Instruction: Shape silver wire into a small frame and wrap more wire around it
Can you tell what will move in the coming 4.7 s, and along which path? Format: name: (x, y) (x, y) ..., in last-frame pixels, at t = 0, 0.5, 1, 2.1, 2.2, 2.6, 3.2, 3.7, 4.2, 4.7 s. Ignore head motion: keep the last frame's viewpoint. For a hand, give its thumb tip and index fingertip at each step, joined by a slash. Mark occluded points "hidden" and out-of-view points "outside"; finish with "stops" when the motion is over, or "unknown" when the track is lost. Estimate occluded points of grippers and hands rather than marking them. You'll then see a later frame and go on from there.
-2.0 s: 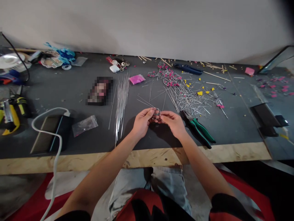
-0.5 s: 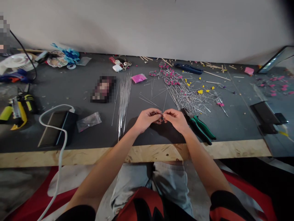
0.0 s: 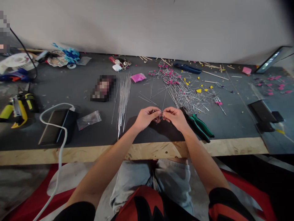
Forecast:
left hand: (161, 112)/(161, 113) (160, 111)/(161, 113) (161, 112)/(161, 110) (156, 106)/(158, 107) stops
right hand: (164, 113)/(163, 114) (163, 114)/(163, 115) (164, 115)/(164, 115) (165, 112)/(163, 109) (165, 110)/(163, 105) (162, 111)/(161, 109) (162, 111)/(164, 107) (162, 111)/(165, 110) stops

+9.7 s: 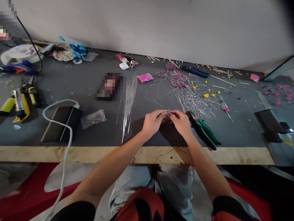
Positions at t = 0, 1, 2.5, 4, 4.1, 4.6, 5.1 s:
right hand: (170, 115)/(168, 114) (170, 114)/(169, 114) (172, 113)/(170, 113) (171, 119)/(171, 121) (171, 118)/(171, 120) (170, 116)/(170, 116) (171, 116)/(170, 118)

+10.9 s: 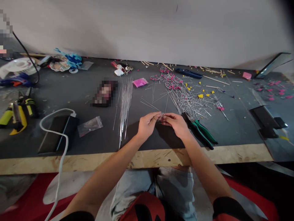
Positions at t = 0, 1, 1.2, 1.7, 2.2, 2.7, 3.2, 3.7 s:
right hand: (164, 117)/(162, 116) (162, 119)/(160, 120) (162, 119)/(161, 121) (160, 118)/(158, 118) (161, 119)/(158, 121) (160, 120)/(160, 119) stops

